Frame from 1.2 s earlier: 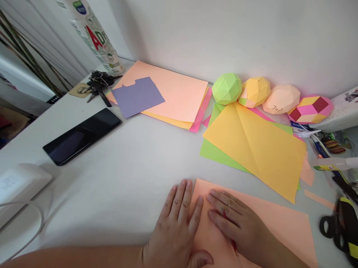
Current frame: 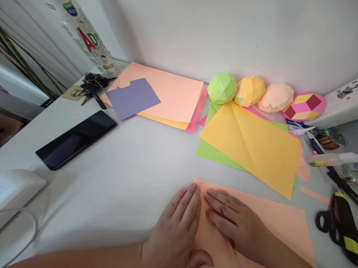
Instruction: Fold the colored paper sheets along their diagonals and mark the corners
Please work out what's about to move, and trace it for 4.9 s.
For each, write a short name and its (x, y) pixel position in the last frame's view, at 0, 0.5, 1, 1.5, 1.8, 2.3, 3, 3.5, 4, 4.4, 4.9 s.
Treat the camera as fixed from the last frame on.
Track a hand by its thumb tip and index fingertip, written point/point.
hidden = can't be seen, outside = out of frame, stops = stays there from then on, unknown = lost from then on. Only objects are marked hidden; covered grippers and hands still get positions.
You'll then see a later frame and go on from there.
peach paper sheet with diagonal crease: (249, 232) (243, 236) (240, 244) (239, 238) (239, 239) (238, 240) (238, 240) (237, 251) (238, 264) (244, 265) (247, 256)
red pen: (228, 232) (231, 235) (253, 207) (247, 205) (246, 205) (246, 205) (247, 204) (261, 196) (264, 265) (264, 266) (262, 239)
left hand: (216, 264)/(202, 200) (212, 251)/(202, 201) (209, 248)/(212, 205) (213, 256)/(218, 204) (213, 258)/(217, 204) (212, 258)/(217, 204) (212, 257)/(216, 205) (210, 247)/(215, 206) (208, 240)/(219, 208) outside/(239, 228) (224, 229)/(238, 222)
right hand: (218, 218)/(206, 210) (218, 219)/(207, 214) (231, 191)/(225, 195) (227, 192)/(231, 199) (227, 192)/(230, 200) (227, 193)/(230, 199) (226, 192)/(230, 199) (245, 179)/(235, 180) (254, 248)/(245, 230) (255, 248)/(247, 232) (264, 224)/(250, 225)

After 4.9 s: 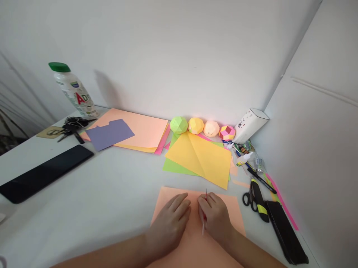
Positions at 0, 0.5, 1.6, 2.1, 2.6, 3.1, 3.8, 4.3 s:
peach paper sheet with diagonal crease: (196, 229) (195, 215) (194, 214) (194, 216) (195, 218) stops
red pen: (205, 214) (203, 211) (203, 210) (204, 213) (204, 214) (204, 213) (219, 195) (214, 195)
left hand: (180, 216)/(191, 210) (188, 228)/(191, 205) (185, 219)/(190, 205) (184, 223)/(191, 206) (184, 225)/(191, 206) (185, 226)/(191, 206) (192, 244)/(194, 210) (193, 238)/(193, 211)
right hand: (205, 202)/(198, 208) (199, 210)/(190, 204) (200, 208)/(192, 204) (200, 211)/(193, 207) (199, 210)/(194, 205) (200, 210)/(194, 206) (208, 186)/(200, 190) (201, 191)/(207, 196)

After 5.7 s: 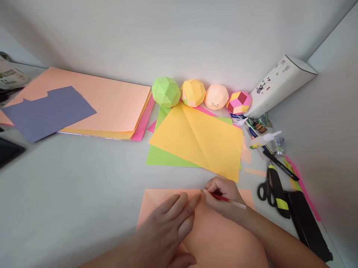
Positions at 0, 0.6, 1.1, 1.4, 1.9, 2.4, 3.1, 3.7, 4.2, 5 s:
peach paper sheet with diagonal crease: (201, 232) (204, 237) (209, 255) (208, 244) (210, 243) (208, 244) (198, 222) (195, 232) (192, 226) (187, 222)
red pen: (224, 199) (240, 184) (239, 182) (238, 176) (273, 215) (264, 232) (243, 191) (242, 193) (176, 263) outside
left hand: (196, 260)/(194, 215) (192, 249)/(194, 219) (193, 250)/(195, 235) outside/(190, 248) outside/(189, 248) outside/(189, 260) (149, 242)/(172, 231) outside (136, 224)/(145, 227) outside/(131, 255)
right hand: (205, 192)/(213, 199) (228, 170)/(229, 171) (231, 169)/(223, 170) (226, 163)/(221, 159) (256, 213)/(258, 196) (247, 232)/(248, 214) (239, 185)/(237, 178) (244, 186)/(238, 183) (163, 259)/(163, 266) outside

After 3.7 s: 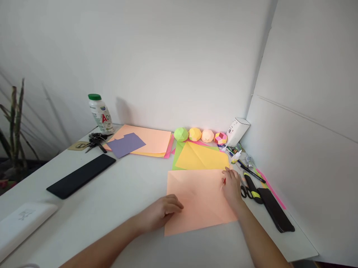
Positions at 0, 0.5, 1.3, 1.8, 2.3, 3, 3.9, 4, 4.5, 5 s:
peach paper sheet with diagonal crease: (200, 199) (199, 194) (196, 192) stops
red pen: (224, 182) (192, 214) (191, 225) (189, 229) stops
left hand: (179, 211)/(179, 220) (171, 194)/(174, 198) (168, 224)/(168, 212) (170, 225)/(167, 212) (168, 223)/(166, 213) (169, 224)/(165, 215) (168, 225)/(165, 214) (168, 225)/(166, 214) (168, 225)/(165, 214) (164, 229)/(165, 215)
right hand: (224, 178)/(221, 176) (185, 214)/(185, 217) (183, 223)/(181, 226) (181, 226)/(179, 229) stops

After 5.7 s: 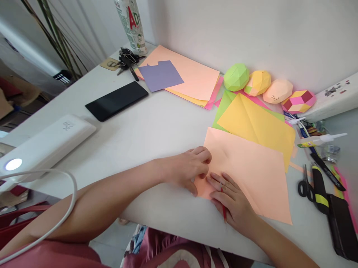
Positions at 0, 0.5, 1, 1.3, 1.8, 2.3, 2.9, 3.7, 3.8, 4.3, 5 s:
red pen: (224, 208) (224, 207) (224, 207) (223, 208) (229, 205) (244, 222) (241, 223) (241, 224) (241, 223) (241, 224) (264, 187)
left hand: (197, 192)/(198, 179) (197, 191)/(199, 180) (196, 190)/(199, 181) (201, 186)/(195, 187) (206, 192)/(206, 202) (198, 191)/(215, 205) (201, 191)/(214, 204) (200, 191)/(214, 205) (200, 191)/(214, 205) (200, 190)/(213, 204) (205, 187)/(208, 199)
right hand: (216, 196)/(211, 198) (216, 196)/(210, 198) (216, 196)/(210, 198) (216, 196)/(209, 197) (219, 198)/(214, 198) (226, 210)/(224, 213) (225, 208)/(227, 213) (225, 209)/(229, 215) (225, 209)/(229, 215) (224, 209)/(227, 216) (255, 172)/(243, 175)

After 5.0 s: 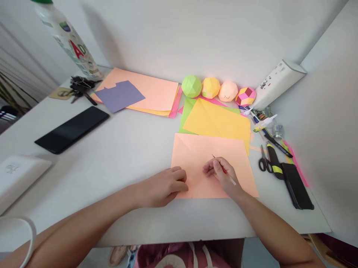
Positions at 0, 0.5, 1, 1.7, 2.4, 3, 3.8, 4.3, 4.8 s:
red pen: (224, 170) (216, 179) (207, 187) (225, 189) (221, 192) (221, 191) (220, 189) stops
left hand: (177, 187)/(182, 196) (186, 177)/(190, 165) (184, 182)/(190, 159) (187, 176)/(195, 173) (187, 186)/(199, 186) (186, 188)/(196, 187) (186, 188)/(195, 189) (186, 188)/(196, 189) (183, 186)/(196, 188)
right hand: (215, 161)/(209, 166) (205, 177)/(201, 171) (198, 183)/(194, 181) (215, 188)/(210, 186) (212, 192)/(206, 186) (212, 189)/(205, 186) (211, 189)/(204, 186) (214, 185)/(205, 185) (214, 184)/(206, 185)

